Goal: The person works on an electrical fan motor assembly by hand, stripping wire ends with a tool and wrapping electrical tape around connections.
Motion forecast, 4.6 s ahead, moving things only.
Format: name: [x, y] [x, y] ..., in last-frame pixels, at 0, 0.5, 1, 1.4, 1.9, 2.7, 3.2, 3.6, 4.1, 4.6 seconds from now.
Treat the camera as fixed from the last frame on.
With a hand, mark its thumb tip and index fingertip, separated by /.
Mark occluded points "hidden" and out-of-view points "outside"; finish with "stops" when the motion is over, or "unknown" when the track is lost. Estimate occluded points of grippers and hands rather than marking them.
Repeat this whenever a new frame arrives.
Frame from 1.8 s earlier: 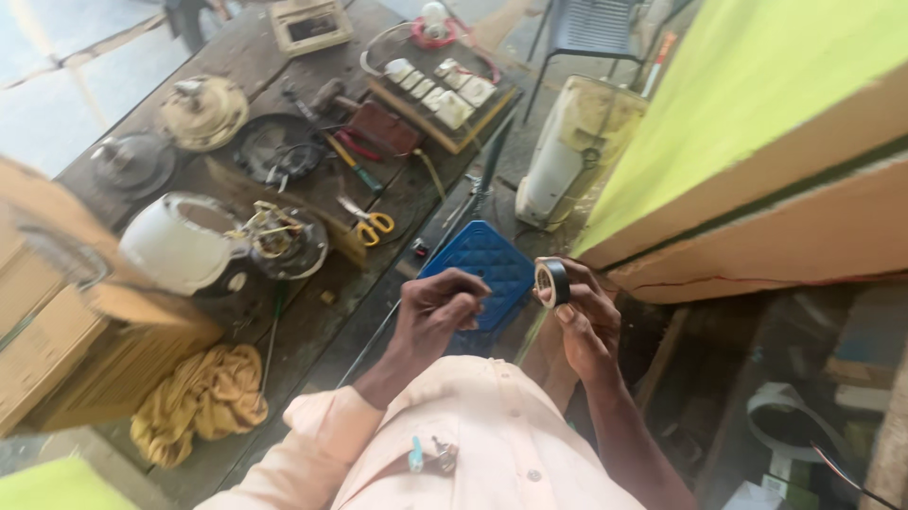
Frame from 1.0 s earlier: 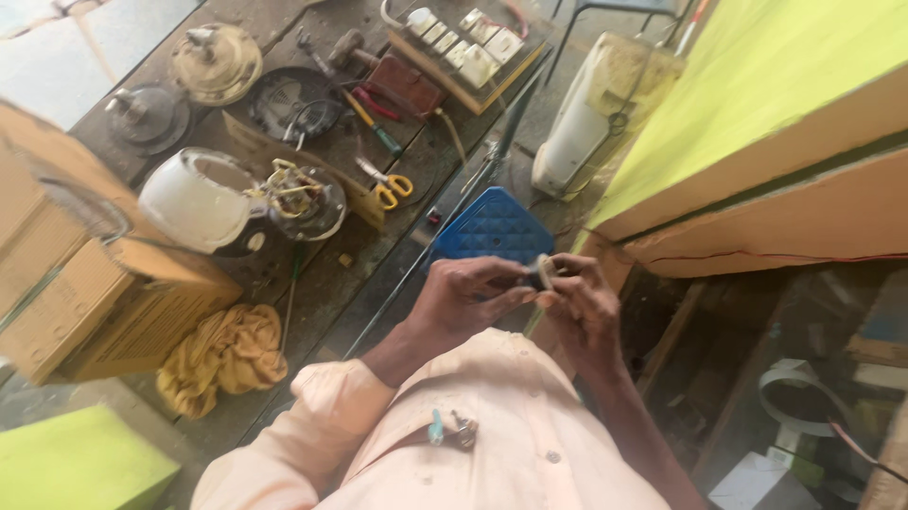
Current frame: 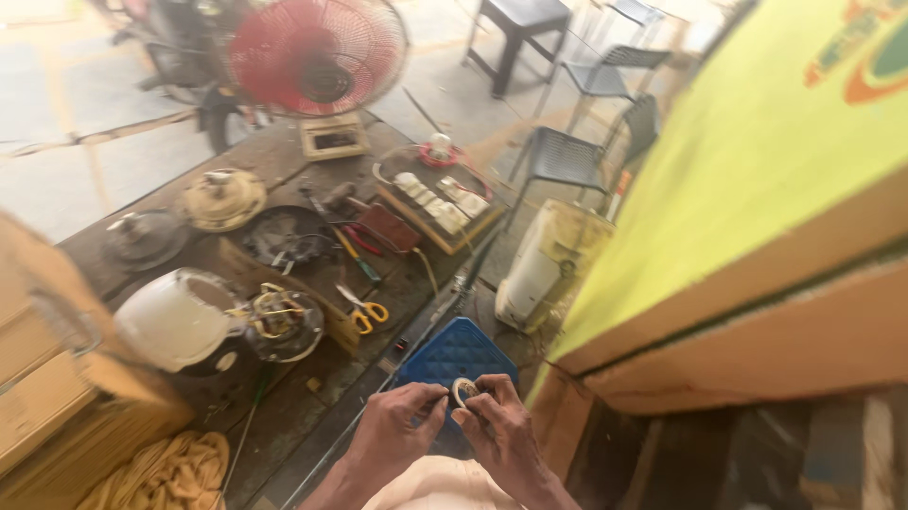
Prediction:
black electrical tape roll: [464, 392] [387, 411] [364, 384] [333, 367] [306, 366] [343, 342] [364, 345] [354, 351] [301, 366] [280, 383]
left hand: [445, 406]/[447, 391] [363, 444]/[358, 438] [318, 410]/[322, 397] [303, 402]/[303, 381] [297, 395]/[289, 371] [333, 365]/[330, 355] [332, 345]/[327, 340] [336, 366]/[336, 349] [303, 397]/[296, 388] [276, 403]/[259, 410]
right hand: [457, 413]/[467, 402] [398, 426]/[401, 412] [376, 402]/[381, 406] [366, 374]/[358, 372] [319, 388]/[316, 377] [356, 363]/[345, 353] [368, 365]/[366, 360] [364, 333]/[341, 337] [312, 353]/[291, 366] [299, 388]/[293, 388]

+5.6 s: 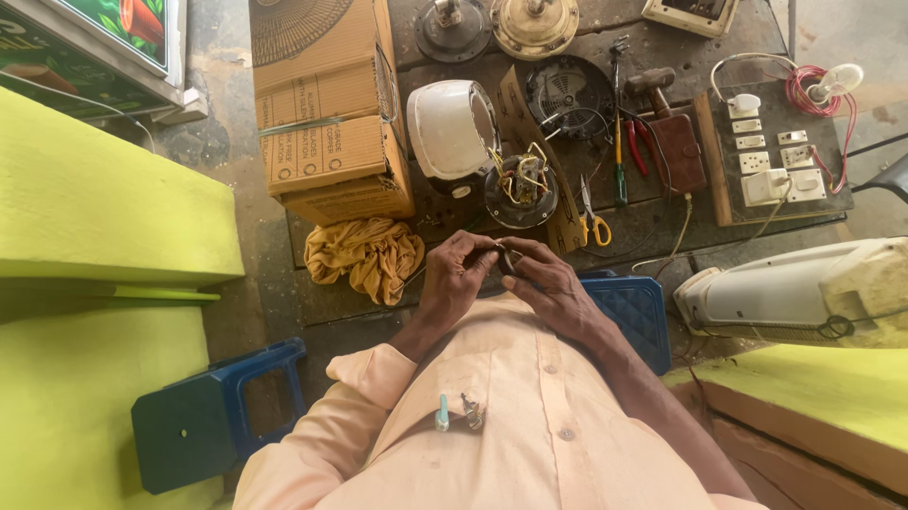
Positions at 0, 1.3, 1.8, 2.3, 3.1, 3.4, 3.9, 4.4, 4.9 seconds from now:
black electrical tape roll: [506, 261] [491, 257] [492, 262] [503, 276] [499, 272] [495, 273] [488, 257] [482, 255] [489, 261]
left hand: [494, 253]/[493, 245] [504, 282]/[480, 229] [484, 264]/[481, 243] [490, 269]/[496, 252] [498, 264]/[499, 259] [496, 267]/[495, 267] [492, 280]/[487, 245] [472, 262]/[473, 240] [476, 263]/[486, 247]
right hand: [506, 281]/[512, 282] [502, 273]/[491, 257] [503, 283]/[492, 272] [506, 297]/[510, 289] [507, 304]/[506, 289] [506, 274]/[502, 282] [507, 250]/[491, 258] [495, 261]/[499, 270] [492, 275]/[503, 279]

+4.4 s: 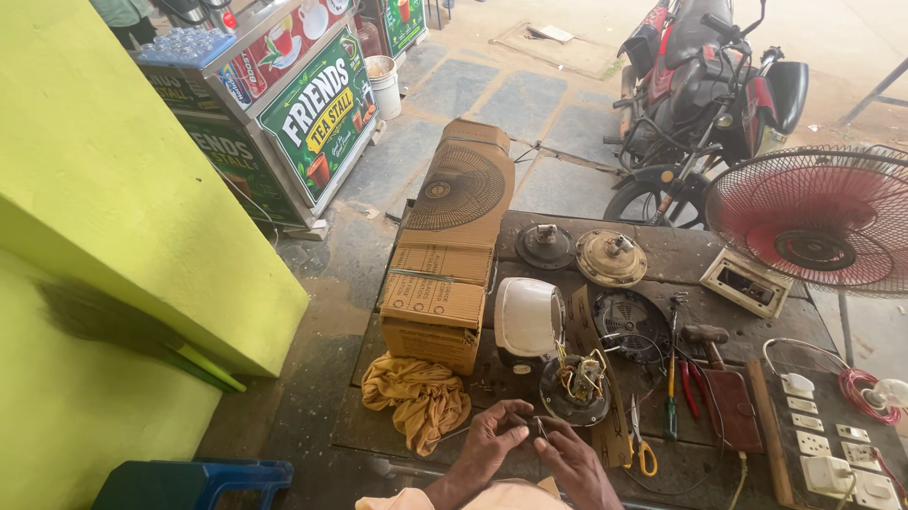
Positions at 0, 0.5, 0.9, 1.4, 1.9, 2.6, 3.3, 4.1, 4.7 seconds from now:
black electrical tape roll: [535, 428] [540, 436] [534, 441] [537, 454] [570, 421] [579, 446] [609, 424] [607, 413] [610, 409]
left hand: [526, 431]/[531, 410] [528, 433]/[540, 421] [530, 436]/[532, 436] [539, 444]/[540, 445] [533, 431]/[532, 429] [547, 459]/[548, 444] [578, 422]/[579, 413] [571, 411]/[570, 410] [570, 409]/[570, 412]
right hand: [545, 438]/[544, 450] [541, 450]/[547, 460] [531, 463]/[538, 456] [540, 467]/[551, 459] [569, 430]/[566, 422] [554, 457]/[564, 449] [588, 426]/[599, 417] [594, 419]/[603, 412] [594, 418]/[606, 410]

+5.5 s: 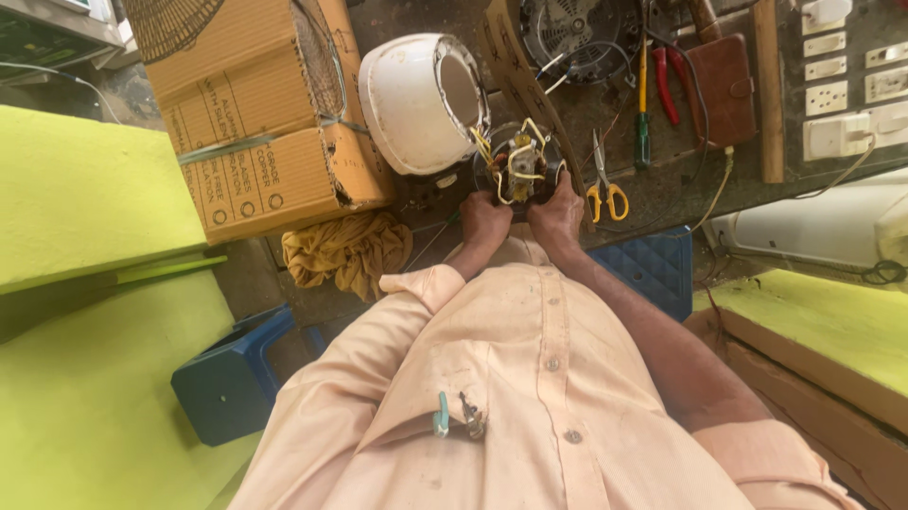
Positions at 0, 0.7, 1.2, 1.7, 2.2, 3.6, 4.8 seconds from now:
black electrical tape roll: [553, 178] [555, 182] [554, 184] [571, 188] [596, 206] [624, 254] [605, 323]
left hand: [501, 203]/[500, 203] [503, 200]/[503, 205] [504, 203]/[502, 204] [503, 203]/[497, 195] [518, 224]/[515, 203] [501, 242]/[499, 226] [504, 213]/[500, 196]
right hand: [535, 200]/[551, 180] [534, 203]/[549, 182] [529, 201]/[549, 184] [544, 201]/[557, 189] [566, 216]/[580, 213] [597, 255]/[609, 252] [577, 317]/[586, 317]

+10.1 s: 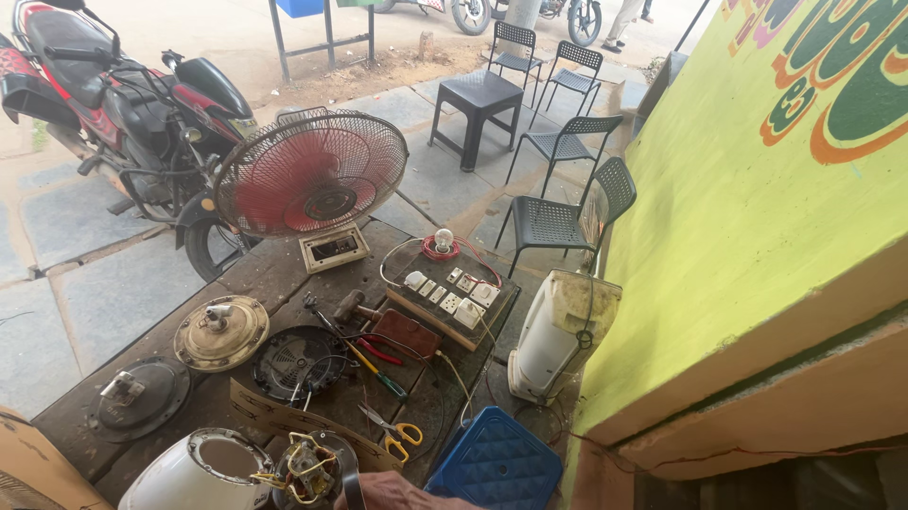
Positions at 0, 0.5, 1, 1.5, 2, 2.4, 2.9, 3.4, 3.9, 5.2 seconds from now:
black electrical tape roll: [350, 490] [369, 456] [359, 441] hidden hidden hidden hidden outside outside outside
small wire piece with metal tip: hidden hidden [312, 509] outside outside outside outside outside hidden hidden
right hand: [349, 507]/[350, 500] [353, 474]/[353, 464] [355, 482]/[337, 492] outside outside outside outside outside outside outside

